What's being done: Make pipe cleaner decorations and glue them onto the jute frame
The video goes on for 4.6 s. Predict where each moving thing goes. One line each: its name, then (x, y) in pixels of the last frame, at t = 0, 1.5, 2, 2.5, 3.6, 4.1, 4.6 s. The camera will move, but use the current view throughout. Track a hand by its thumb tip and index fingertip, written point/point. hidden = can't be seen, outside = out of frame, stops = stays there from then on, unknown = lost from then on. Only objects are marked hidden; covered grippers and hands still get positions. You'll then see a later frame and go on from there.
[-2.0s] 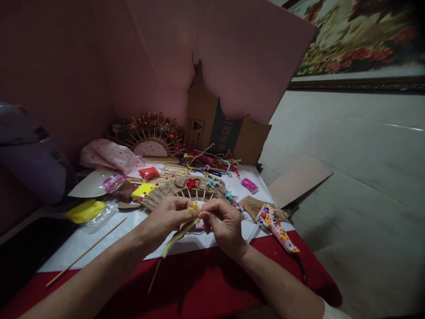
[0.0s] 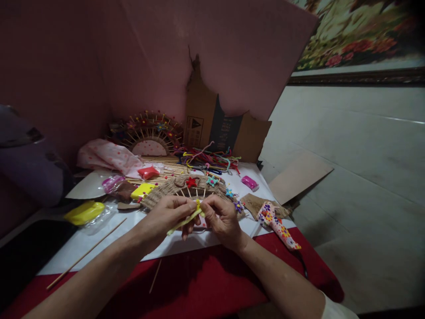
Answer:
yellow pipe cleaner: (194, 213) (197, 203) stops
left hand: (202, 204)/(202, 220) (198, 205)/(191, 216) (201, 206)/(195, 214) (199, 203)/(190, 216) (203, 201)/(194, 214) (203, 204)/(193, 218) (199, 203)/(188, 214)
right hand: (202, 206)/(203, 215) (201, 208)/(202, 207) (200, 209)/(201, 207) (204, 200)/(205, 208) (203, 199)/(205, 207) (205, 200)/(206, 207) (205, 200)/(202, 206)

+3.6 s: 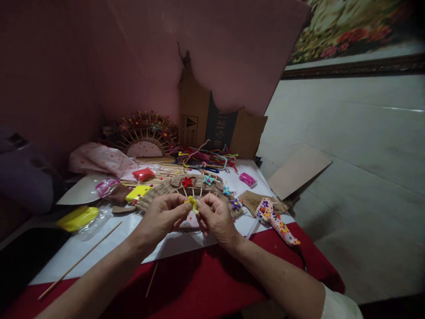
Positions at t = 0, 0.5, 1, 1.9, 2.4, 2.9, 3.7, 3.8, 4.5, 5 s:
left hand: (197, 202)/(188, 215) (197, 205)/(188, 219) (194, 203)/(182, 216) (195, 204)/(187, 209) (195, 202)/(189, 207) (193, 204)/(192, 209) (194, 210)/(189, 210) (193, 207)/(187, 208) (193, 202)/(194, 206) (190, 202)/(184, 208)
right hand: (197, 199)/(200, 208) (199, 200)/(201, 207) (199, 200)/(197, 206) (192, 205)/(196, 209) (193, 205)/(196, 210) (199, 200)/(200, 205) (196, 204)/(196, 208) (195, 203)/(195, 207) (196, 198)/(197, 203) (194, 200)/(189, 201)

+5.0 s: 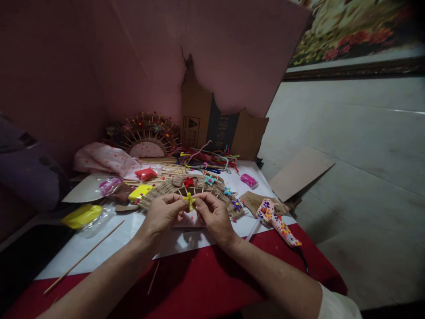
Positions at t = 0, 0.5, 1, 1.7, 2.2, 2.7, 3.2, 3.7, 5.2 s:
yellow pipe cleaner: (190, 201) (186, 200) (189, 207) (196, 216) (197, 221) (196, 212) (193, 202) (195, 205) (190, 203)
left hand: (192, 202)/(186, 207) (187, 203)/(182, 209) (189, 212)/(185, 215) (196, 222)/(190, 222) (198, 227)/(192, 230) (200, 217)/(195, 217) (197, 204)/(191, 206) (196, 206)/(193, 210) (194, 202)/(186, 202)
right hand: (196, 199)/(191, 200) (197, 208)/(194, 209) (198, 208)/(196, 209) (209, 197)/(203, 200) (198, 208)/(199, 209) (198, 207)/(200, 210) (193, 209)/(199, 213) (193, 211)/(198, 215) (191, 209)/(195, 209)

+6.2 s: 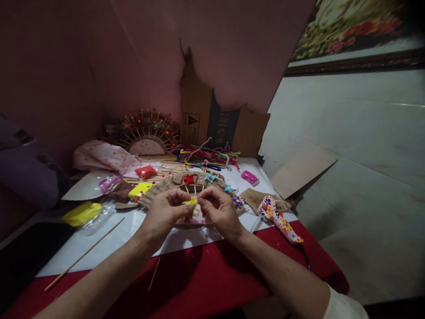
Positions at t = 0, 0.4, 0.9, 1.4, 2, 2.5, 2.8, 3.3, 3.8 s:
yellow pipe cleaner: (193, 204) (192, 203) (191, 199) (192, 200) (193, 200) (193, 201) (192, 203) (192, 205) (196, 216)
left hand: (199, 207)/(193, 203) (197, 204)/(192, 201) (194, 201)/(187, 198) (195, 201)/(188, 198) (197, 201)/(190, 199) (197, 202)/(191, 199) (197, 203)/(191, 201) (197, 204)/(189, 196) (202, 218)/(197, 198)
right hand: (198, 199)/(199, 201) (197, 200)/(199, 205) (196, 205)/(193, 208) (197, 207)/(196, 213) (198, 206)/(198, 211) (200, 202)/(196, 201) (200, 205)/(196, 207) (197, 203)/(197, 210) (198, 208)/(198, 211)

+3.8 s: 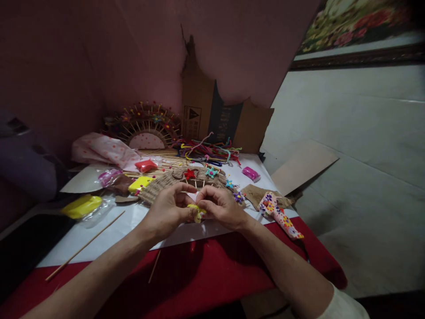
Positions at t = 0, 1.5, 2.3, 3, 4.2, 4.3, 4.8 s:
yellow pipe cleaner: (197, 211) (198, 194) (197, 191) (199, 191) (194, 191) stops
left hand: (202, 213)/(197, 193) (192, 199)/(196, 205) (199, 199)/(196, 213) (197, 193)/(194, 195) (194, 191)/(193, 197) (195, 192)/(191, 200) (195, 191)/(192, 196)
right hand: (198, 203)/(199, 205) (198, 194)/(201, 198) (199, 190)/(200, 195) (199, 190)/(200, 192) (198, 191)/(200, 198) (198, 193)/(200, 198) (198, 196)/(201, 201)

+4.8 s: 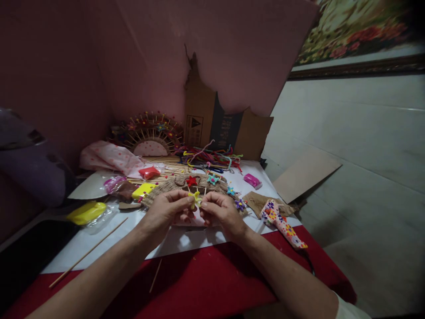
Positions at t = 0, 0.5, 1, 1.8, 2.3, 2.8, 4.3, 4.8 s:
yellow pipe cleaner: (196, 198) (196, 204) (189, 200) (190, 201) (187, 197) (185, 194) (191, 197) (195, 199)
gold-handled scissors: hidden hidden hidden (213, 165) (224, 145) (247, 144) (252, 238) (239, 251)
right hand: (200, 203)/(203, 208) (200, 205)/(206, 209) (215, 176)/(215, 181) (212, 165)/(215, 168) (236, 146)/(232, 147) (273, 147)/(271, 144) (274, 282)/(243, 236) unknown

